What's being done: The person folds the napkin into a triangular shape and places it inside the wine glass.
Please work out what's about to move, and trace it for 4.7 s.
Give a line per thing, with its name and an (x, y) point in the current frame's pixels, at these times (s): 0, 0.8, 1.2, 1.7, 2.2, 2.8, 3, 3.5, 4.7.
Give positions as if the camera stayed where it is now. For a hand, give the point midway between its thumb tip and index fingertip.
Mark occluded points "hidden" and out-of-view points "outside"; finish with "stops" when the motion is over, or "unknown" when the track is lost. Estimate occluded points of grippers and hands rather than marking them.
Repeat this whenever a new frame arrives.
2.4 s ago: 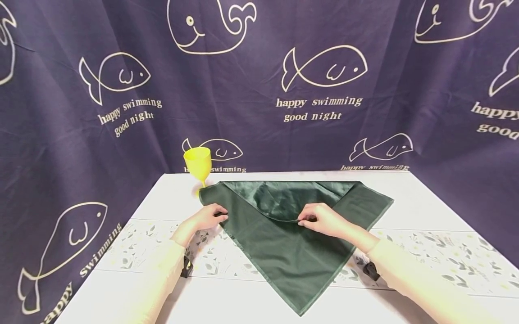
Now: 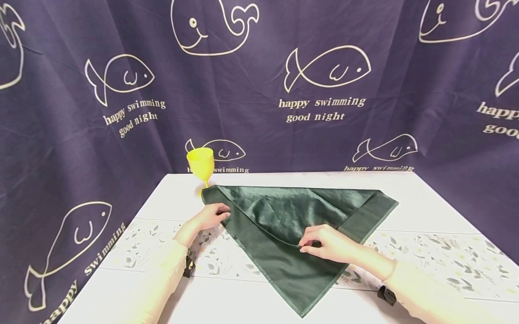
right hand: (306, 251) (305, 261) (306, 266) (307, 274) (308, 280) (308, 282) (310, 282) (314, 276) (336, 244)

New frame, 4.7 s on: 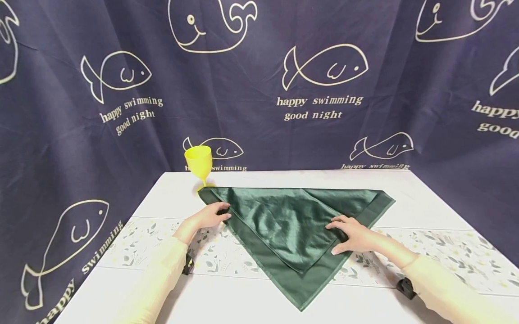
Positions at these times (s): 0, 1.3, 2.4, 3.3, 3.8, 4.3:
right hand: (334, 241) (312, 253) (304, 254) (305, 260) (306, 267) (304, 276)

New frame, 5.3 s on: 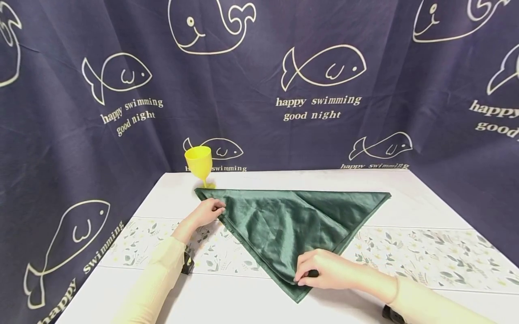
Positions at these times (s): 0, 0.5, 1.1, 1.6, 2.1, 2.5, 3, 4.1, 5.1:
right hand: (302, 285) (302, 290) (305, 293) (307, 296) (314, 272) (328, 258) (339, 250) (346, 238) (342, 233)

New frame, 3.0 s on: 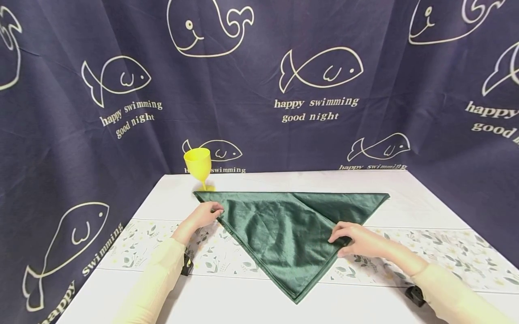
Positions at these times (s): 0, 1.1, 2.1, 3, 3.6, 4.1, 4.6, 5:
right hand: (338, 250) (344, 239) (341, 234) (343, 236) (340, 232) (341, 233) (342, 232) (341, 227)

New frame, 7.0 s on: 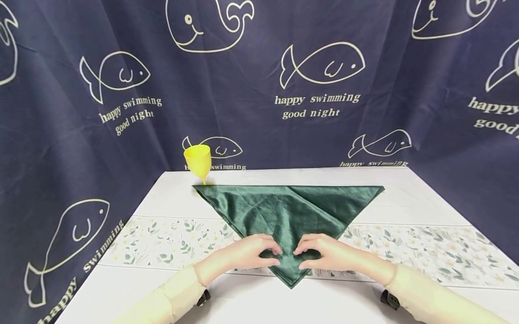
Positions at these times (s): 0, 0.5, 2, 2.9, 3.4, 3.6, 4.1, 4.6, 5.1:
right hand: (302, 263) (304, 269) (305, 274) (304, 270) (308, 262) (309, 261) (309, 258) (304, 257) (302, 263)

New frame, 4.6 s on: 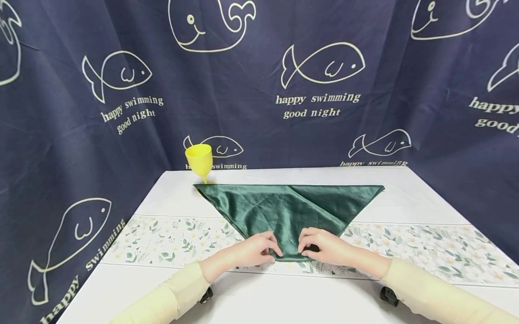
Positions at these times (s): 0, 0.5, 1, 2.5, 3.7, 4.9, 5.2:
left hand: (284, 260) (283, 260) (283, 258) (284, 255) stops

